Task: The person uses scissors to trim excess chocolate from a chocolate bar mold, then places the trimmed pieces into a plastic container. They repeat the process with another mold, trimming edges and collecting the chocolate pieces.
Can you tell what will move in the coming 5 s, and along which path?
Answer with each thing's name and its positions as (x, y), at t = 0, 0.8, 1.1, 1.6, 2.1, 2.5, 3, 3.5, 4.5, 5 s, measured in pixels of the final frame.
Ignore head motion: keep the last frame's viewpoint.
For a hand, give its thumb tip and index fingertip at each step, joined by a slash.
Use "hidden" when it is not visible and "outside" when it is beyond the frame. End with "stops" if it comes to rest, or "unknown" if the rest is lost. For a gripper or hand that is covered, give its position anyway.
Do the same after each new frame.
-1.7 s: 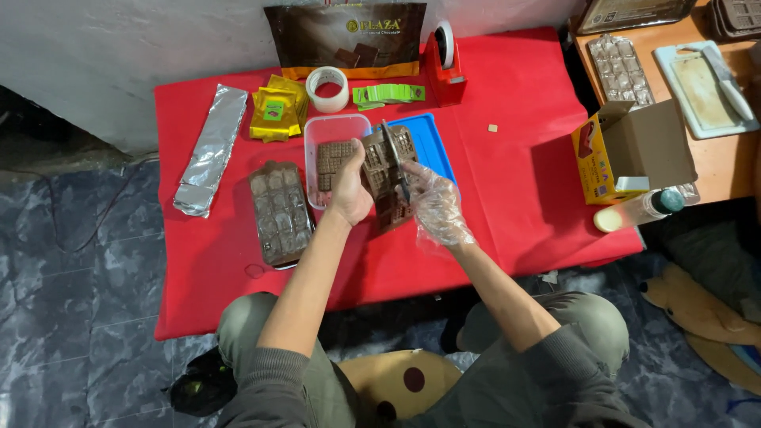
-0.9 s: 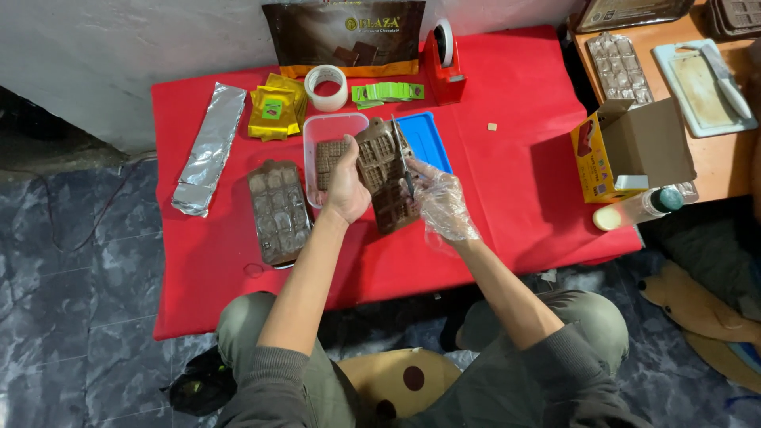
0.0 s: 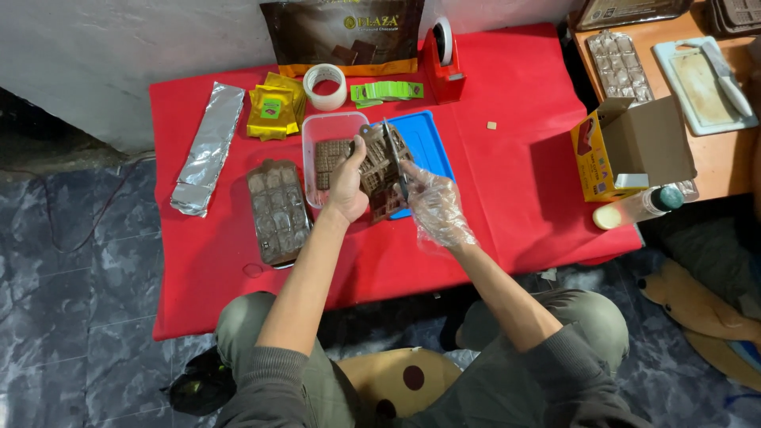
brown silicone chocolate mold: (384, 170) (382, 170) (384, 169) (386, 175) (386, 175) (390, 177) (384, 171) (392, 178) stops
black-handled scissors: (396, 160) (395, 162) (398, 162) (400, 157) (398, 154) (404, 150) (419, 147) (420, 151) (425, 172) (431, 166)
left hand: (364, 132)/(361, 144) (371, 114)/(369, 127) (374, 118)/(374, 132) (372, 135)/(382, 147) (374, 135)/(376, 148) (380, 131)/(378, 147) (362, 130)/(359, 145) (383, 148)/(371, 157) (397, 147)/(410, 132) (393, 139)/(405, 127)
right hand: (410, 189)/(401, 163) (406, 189)/(400, 165) (406, 187)/(397, 163) (409, 179)/(403, 156) (409, 180)/(407, 158) (416, 174)/(410, 153) (426, 173)/(426, 152) (434, 179)/(435, 155) (432, 187)/(428, 166) (442, 185)/(441, 165)

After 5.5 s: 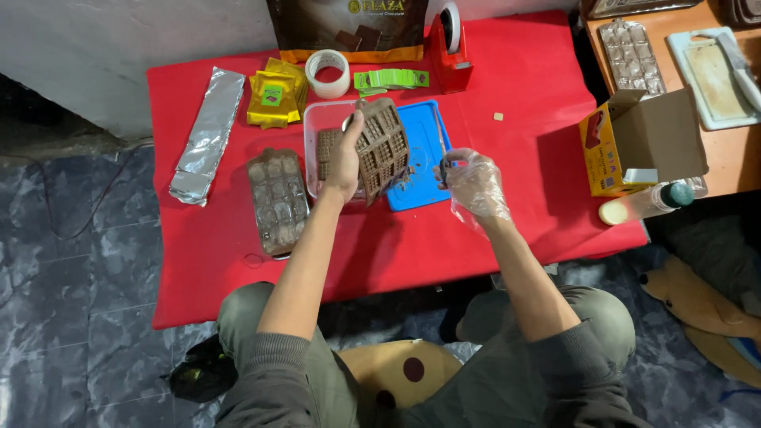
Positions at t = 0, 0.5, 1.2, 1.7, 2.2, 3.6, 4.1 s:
brown silicone chocolate mold: (380, 149) (372, 147) (387, 154) (396, 158) (407, 161) stops
black-handled scissors: (444, 152) (461, 156) (447, 168) (458, 167) (463, 194) (415, 195) (459, 179)
blue plastic lid: (416, 156) (416, 156) (416, 156) (418, 166) (424, 191) stops
left hand: (366, 103)/(360, 97) (332, 108)/(364, 104) (347, 124)/(357, 116) (369, 137)/(376, 126) (411, 179)/(399, 140) (406, 162)/(372, 134) (406, 165)/(371, 130)
right hand: (440, 170)/(440, 159) (460, 179)/(461, 171) (455, 191)/(459, 177) (462, 189)/(469, 181) (463, 217)/(472, 208) (412, 224)/(418, 208) (448, 207)/(459, 190)

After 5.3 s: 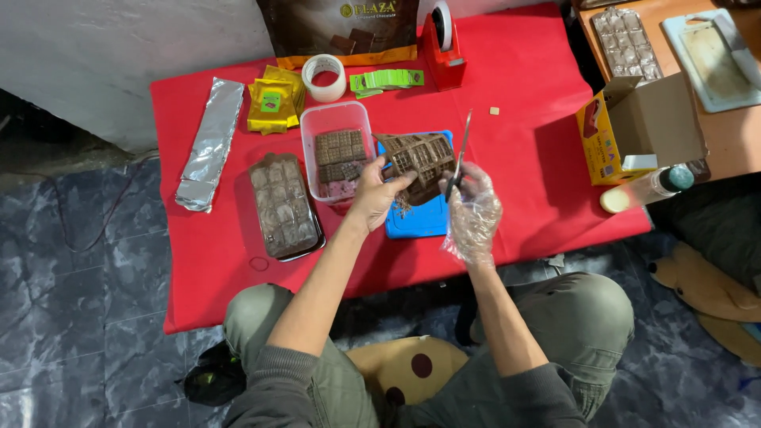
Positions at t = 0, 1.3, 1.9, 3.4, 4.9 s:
black-handled scissors: (460, 157) (443, 162) (443, 169) (411, 194) (419, 192)
left hand: (417, 173)/(404, 150) (418, 182)/(408, 167) (410, 175)/(403, 164) (401, 166)/(394, 162) (396, 167)/(388, 162)
right hand: (438, 178)/(457, 162) (419, 183)/(437, 165) (430, 189)/(442, 173) (407, 222)/(415, 206) (411, 219)/(419, 206)

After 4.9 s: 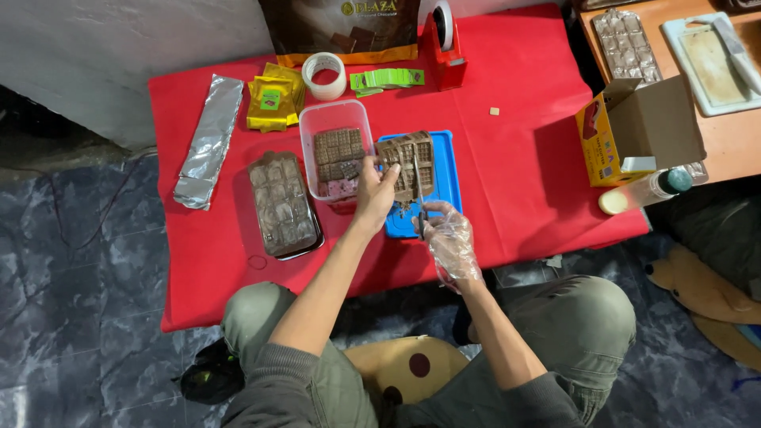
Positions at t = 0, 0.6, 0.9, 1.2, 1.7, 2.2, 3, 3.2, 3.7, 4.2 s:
black-handled scissors: (420, 193) (433, 188) (448, 162) (443, 161) (448, 160) (443, 160) (449, 161) (446, 163) (450, 163) (439, 190)
left hand: (397, 167)/(389, 162) (397, 157)/(369, 151) (396, 173)/(373, 155) (412, 157)/(374, 150) (426, 173)/(385, 158) (418, 180)/(384, 159) (411, 173)/(375, 154) (412, 177)/(395, 157) (410, 169)/(379, 151) (410, 177)/(395, 151)
right hand: (411, 219)/(419, 206) (421, 208)/(432, 193) (437, 185)/(447, 168) (423, 180)/(442, 166) (428, 178)/(441, 169) (424, 179)/(441, 167) (430, 181)/(450, 168) (426, 181)/(448, 168) (435, 181)/(449, 169) (448, 189)/(451, 201)

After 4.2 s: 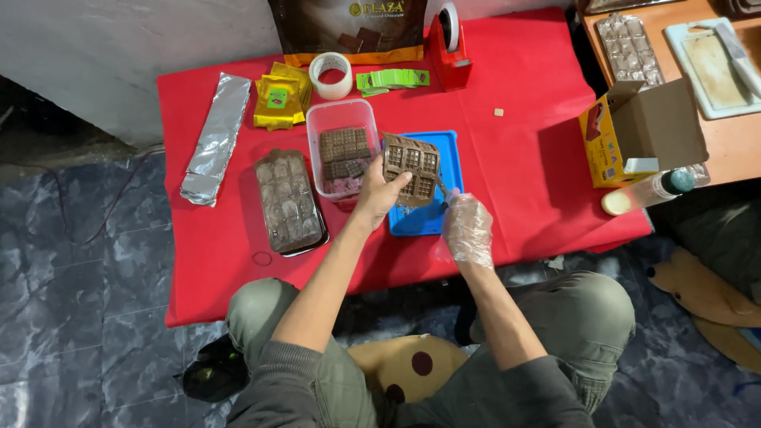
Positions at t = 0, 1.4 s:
black-handled scissors: (444, 189) (442, 216)
left hand: (416, 176)/(401, 149) (411, 181)/(406, 166)
right hand: (452, 188)/(455, 200) (422, 183)/(423, 162)

